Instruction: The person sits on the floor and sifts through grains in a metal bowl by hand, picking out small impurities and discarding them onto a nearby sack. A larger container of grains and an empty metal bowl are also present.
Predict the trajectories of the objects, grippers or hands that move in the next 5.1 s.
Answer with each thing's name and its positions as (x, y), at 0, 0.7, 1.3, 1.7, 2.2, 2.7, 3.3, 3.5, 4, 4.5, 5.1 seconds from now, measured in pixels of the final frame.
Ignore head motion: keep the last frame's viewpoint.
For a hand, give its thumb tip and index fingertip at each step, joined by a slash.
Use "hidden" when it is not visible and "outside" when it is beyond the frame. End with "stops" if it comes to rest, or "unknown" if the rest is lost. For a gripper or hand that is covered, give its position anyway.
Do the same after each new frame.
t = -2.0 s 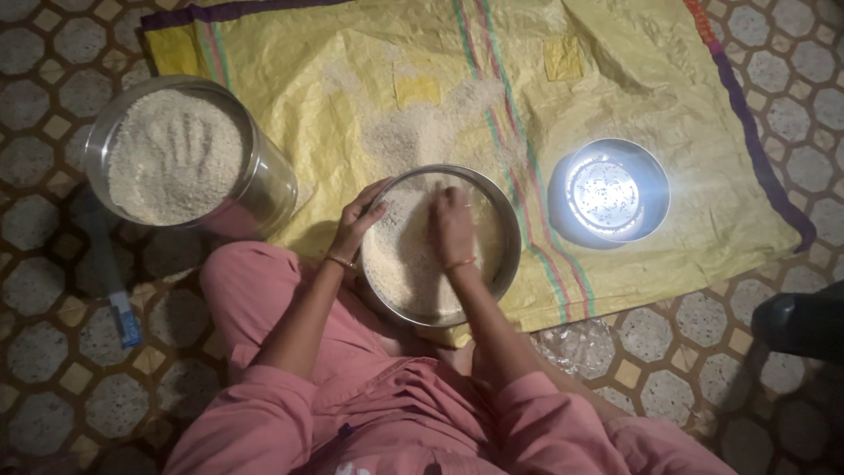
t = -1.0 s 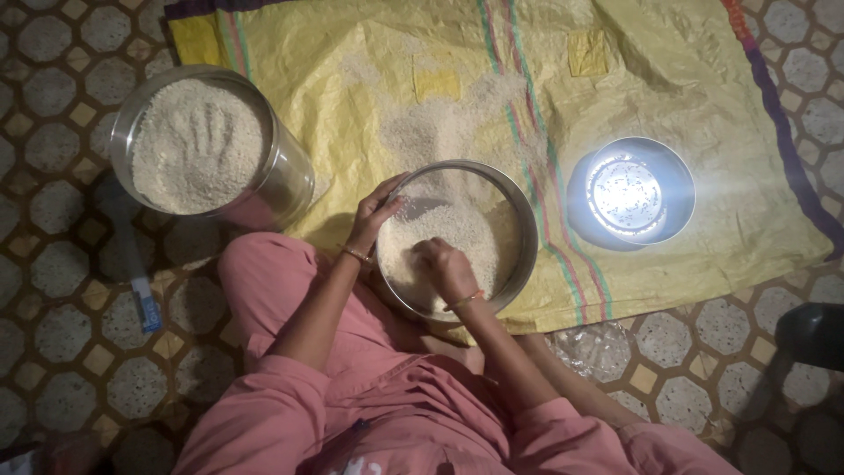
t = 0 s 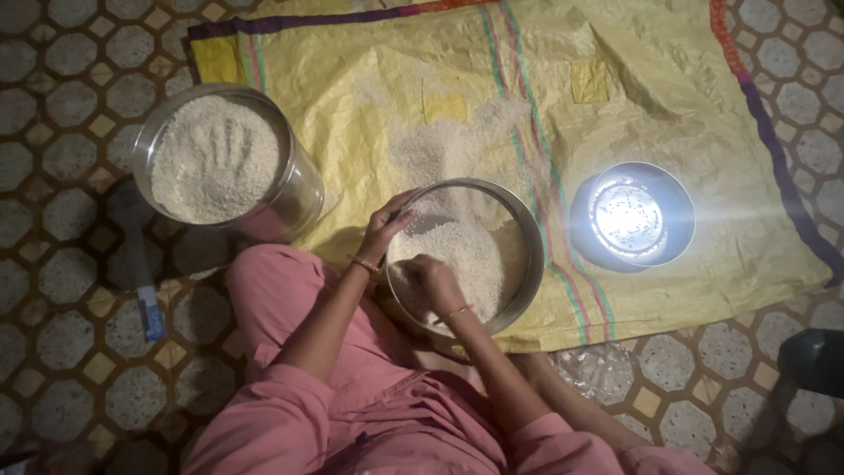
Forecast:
right hand: (411, 269)/(402, 263) (412, 230)/(418, 228) (534, 221)/(533, 211) (570, 213)/(569, 197) (439, 225)/(433, 220) (445, 268)/(442, 265) (423, 282)/(414, 268) (466, 248)/(461, 241) (458, 239)/(454, 230) (428, 245)/(426, 243) (485, 239)/(484, 223)

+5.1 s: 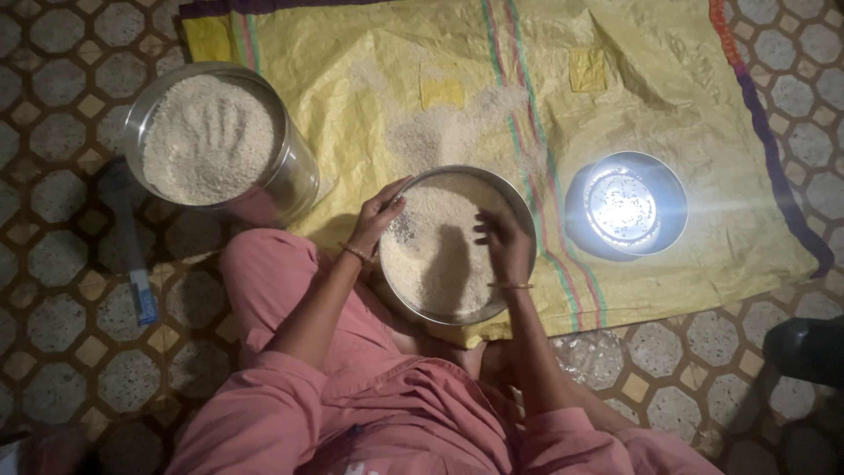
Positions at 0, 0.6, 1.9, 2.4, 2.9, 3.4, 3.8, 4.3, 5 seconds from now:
round metal sieve with grains: (456, 244) (458, 246) (460, 248) (461, 244) (457, 241) (457, 242) (460, 242) (459, 241) (455, 215)
left hand: (406, 202)/(410, 181) (406, 202)/(409, 179) (408, 204)/(413, 182) (408, 200)/(412, 180) (404, 200)/(407, 178) (407, 200)/(411, 177) (407, 199)/(411, 178) (407, 200)/(409, 177) (383, 184)/(387, 163)
right hand: (482, 230)/(481, 214) (480, 237)/(480, 234) (484, 218)/(497, 212) (456, 237)/(449, 229) (495, 240)/(495, 232) (517, 223)/(519, 220) (465, 251)/(461, 244) (429, 209)/(427, 195) (505, 220)/(544, 196)

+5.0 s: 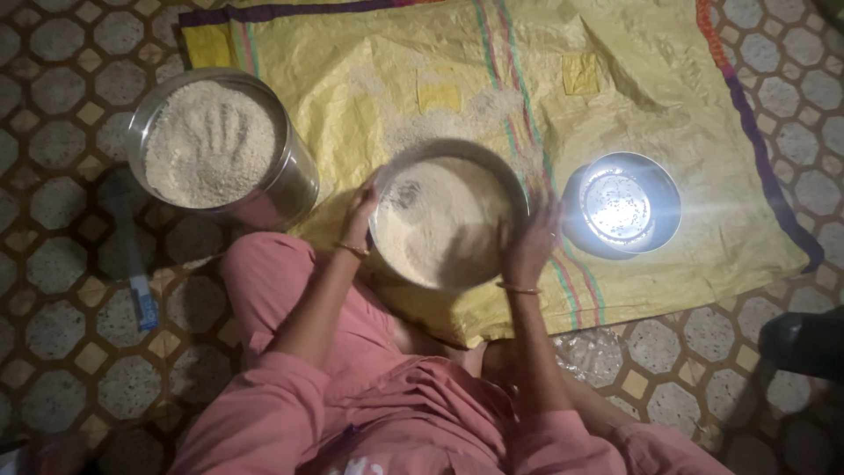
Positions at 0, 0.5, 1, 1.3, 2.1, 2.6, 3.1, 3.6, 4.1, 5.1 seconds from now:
round metal sieve with grains: (448, 215) (436, 198) (423, 196) (472, 223) (449, 253) stops
left hand: (378, 185)/(380, 165) (362, 176)/(379, 184) (347, 176)/(357, 183) (407, 201)/(406, 180) (398, 207)/(407, 193) (399, 206)/(407, 188) stops
right hand: (498, 219)/(535, 195) (516, 222)/(512, 212) (495, 226)/(495, 217) (540, 229)/(535, 223) (460, 274)/(451, 273) (441, 238)/(436, 231) (450, 236)/(438, 232) (448, 237)/(437, 230) (447, 236)/(438, 231) (452, 231)/(442, 235)

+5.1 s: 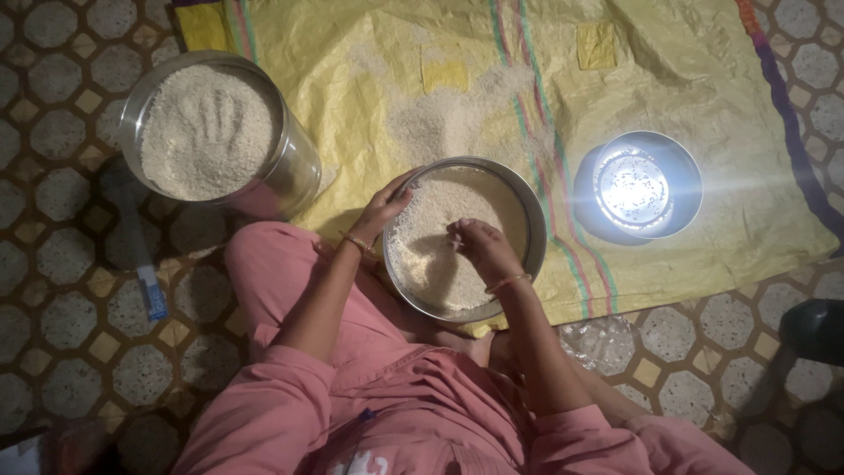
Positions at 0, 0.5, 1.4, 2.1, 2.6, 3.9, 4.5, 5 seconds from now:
left hand: (411, 192)/(419, 171) (411, 191)/(417, 170) (410, 191)/(416, 171) (402, 186)/(415, 171) (394, 180)/(417, 165) (396, 181)/(416, 163) (398, 181)/(417, 167) (411, 191)/(419, 169)
right hand: (465, 222)/(455, 227) (464, 221)/(464, 217) (575, 193)/(574, 183) (448, 247)/(438, 243) (485, 223)/(483, 219) (408, 253)/(411, 235) (400, 275)/(401, 264) (482, 230)/(471, 218)

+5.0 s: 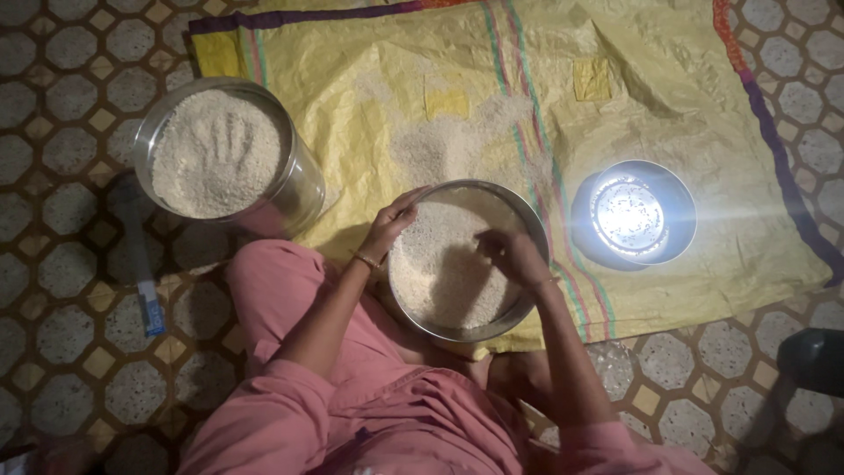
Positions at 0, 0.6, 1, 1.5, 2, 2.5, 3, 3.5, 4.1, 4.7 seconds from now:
left hand: (417, 208)/(426, 188) (400, 198)/(423, 187) (403, 198)/(424, 189) (404, 195)/(427, 186) (407, 197)/(427, 186) (408, 195)/(430, 183) (408, 198)/(430, 185) (424, 208)/(432, 187) stops
right hand: (487, 247)/(476, 236) (406, 241)/(409, 241) (401, 238)/(411, 235) (433, 240)/(433, 234) (480, 228)/(483, 227) (639, 191)/(649, 181) (439, 293)/(433, 289) (495, 230)/(493, 218) (479, 253)/(473, 244) (508, 229)/(517, 232)

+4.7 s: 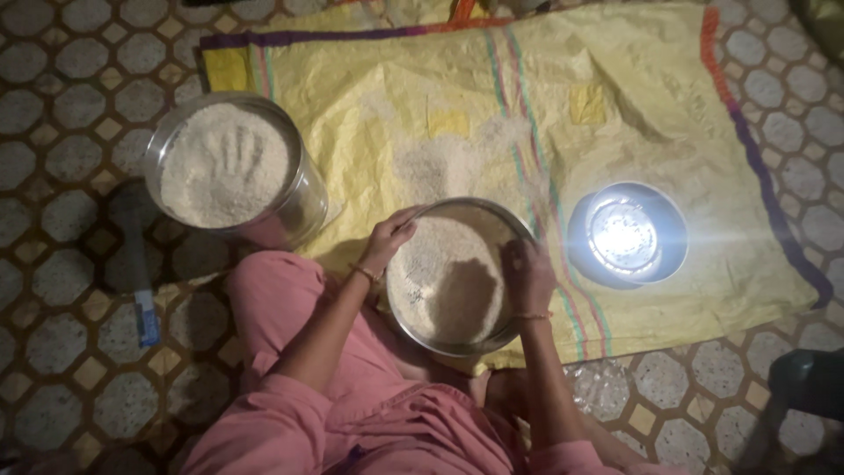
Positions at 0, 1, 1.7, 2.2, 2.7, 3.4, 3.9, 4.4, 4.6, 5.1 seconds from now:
round metal sieve with grains: (462, 276) (456, 244) (460, 247) (461, 245) (473, 246) (448, 226) (434, 241) (450, 246) (451, 254) (455, 261)
left hand: (416, 225)/(423, 207) (395, 203)/(411, 204) (400, 217)/(407, 214) (392, 221)/(393, 221) (407, 223)/(402, 229) (375, 195)/(385, 196) (355, 217)/(376, 216) (375, 226)/(383, 226) (383, 225)/(389, 230) (389, 230)/(395, 220)
right hand: (502, 246)/(510, 249) (525, 239)/(526, 234) (544, 241)/(531, 239) (541, 231)/(526, 231) (554, 237)/(528, 237) (514, 244)/(520, 226) (524, 239)/(501, 234) (557, 239)/(547, 232) (556, 243)/(563, 229) (464, 219)/(463, 214)

